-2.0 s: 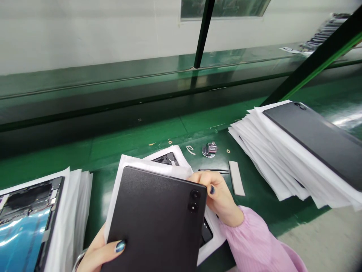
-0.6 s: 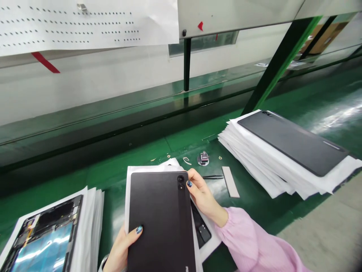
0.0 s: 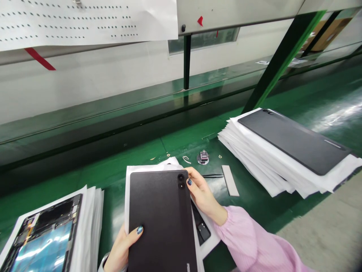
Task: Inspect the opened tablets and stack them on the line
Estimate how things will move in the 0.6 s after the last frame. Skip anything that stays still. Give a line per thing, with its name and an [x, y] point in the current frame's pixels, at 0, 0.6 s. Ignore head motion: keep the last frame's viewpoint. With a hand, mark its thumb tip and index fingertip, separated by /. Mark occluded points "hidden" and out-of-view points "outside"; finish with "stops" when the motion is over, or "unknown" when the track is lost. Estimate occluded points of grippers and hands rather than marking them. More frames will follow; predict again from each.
right hand: [187, 180]/[181, 180] [191, 186]/[183, 184]

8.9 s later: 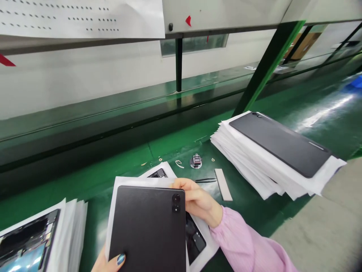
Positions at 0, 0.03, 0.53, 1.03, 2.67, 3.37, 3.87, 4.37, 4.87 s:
black tablet back housing: [148, 238] [148, 238] [151, 238] [147, 236] [148, 236] [148, 239] [146, 234] [146, 234] [136, 229]
white foam sleeve: [145, 233] [145, 234] [147, 234] [143, 232] [145, 232] [144, 235] [142, 231] [142, 231] [141, 239]
right hand: [177, 199]/[178, 194] [177, 200]/[178, 194] [178, 198]/[186, 200] [182, 189]/[174, 187] [170, 190]/[167, 189] [172, 190]/[173, 197] [174, 192]/[177, 198] [174, 191]/[179, 198] [159, 198]/[165, 206]

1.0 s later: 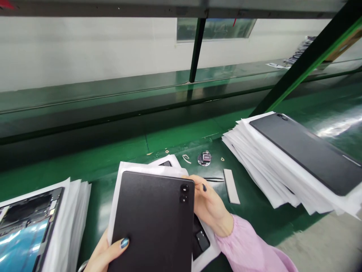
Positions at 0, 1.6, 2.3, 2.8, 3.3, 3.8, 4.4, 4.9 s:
black tablet back housing: [153, 230] [154, 229] [154, 233] [153, 227] [152, 227] [141, 220] [137, 208] [137, 215]
white foam sleeve: [149, 225] [150, 225] [150, 228] [149, 224] [148, 223] [144, 229] [132, 225] [125, 236]
left hand: [131, 234]/[131, 213] [132, 233]/[135, 218] [131, 235]/[134, 219] [131, 230]/[135, 214] [131, 229]/[134, 219] [118, 212]/[122, 210] [115, 227]/[129, 208] [89, 227]/[126, 214]
right hand: [198, 188]/[186, 183] [182, 185]/[177, 184] [186, 188]/[185, 194] [187, 189]/[189, 195] [187, 188]/[190, 195] [169, 192]/[173, 200] [184, 233]/[171, 192] [167, 259]/outside

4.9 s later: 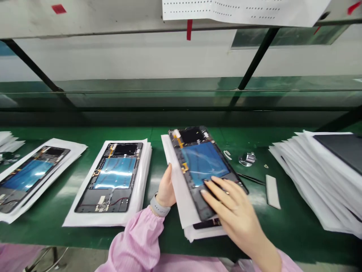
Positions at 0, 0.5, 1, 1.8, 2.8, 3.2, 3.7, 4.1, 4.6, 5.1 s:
black tablet back housing: [205, 168] [201, 173] [199, 172] [201, 174] [202, 174] [206, 174] [198, 170] stops
white foam sleeve: [193, 178] [198, 178] [198, 176] [201, 177] [203, 177] [206, 175] [198, 172] stops
left hand: [174, 163]/[192, 168] [181, 174]/[184, 175] [175, 173]/[176, 171] [177, 168]/[185, 164] [181, 166]/[189, 168] [180, 167]/[188, 169] [176, 163]/[181, 164] [177, 163]/[180, 164] [175, 162]/[180, 163] [173, 163]/[177, 164]
right hand: [222, 203]/[200, 195] [243, 200]/[244, 181] [240, 206]/[236, 205] [237, 204]/[229, 190] [226, 170]/[220, 164] [231, 170]/[224, 165] [226, 189]/[217, 159] [226, 186]/[217, 158] [226, 186]/[216, 160] [223, 194]/[215, 158]

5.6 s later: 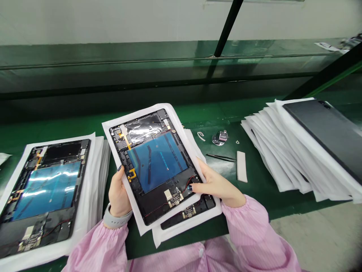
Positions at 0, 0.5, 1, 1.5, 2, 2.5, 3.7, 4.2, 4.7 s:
right hand: [190, 188]/[178, 154] [189, 187]/[177, 154] [189, 189]/[177, 154] [186, 186]/[177, 153] [186, 188]/[177, 153] [189, 185]/[178, 152] [190, 180]/[174, 158] [190, 184]/[175, 158] [190, 185]/[175, 161]

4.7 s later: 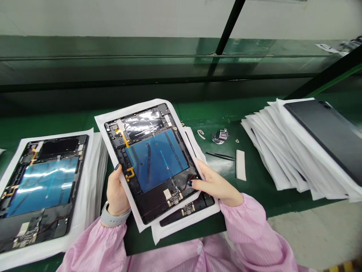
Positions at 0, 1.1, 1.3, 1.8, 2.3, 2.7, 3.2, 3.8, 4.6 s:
right hand: [190, 182]/[176, 158] [190, 183]/[176, 160] [190, 183]/[176, 160] [191, 183]/[175, 160] [189, 182]/[175, 156] [190, 184]/[175, 155] [190, 183]/[175, 155] [190, 180]/[175, 155] [196, 161]/[184, 155]

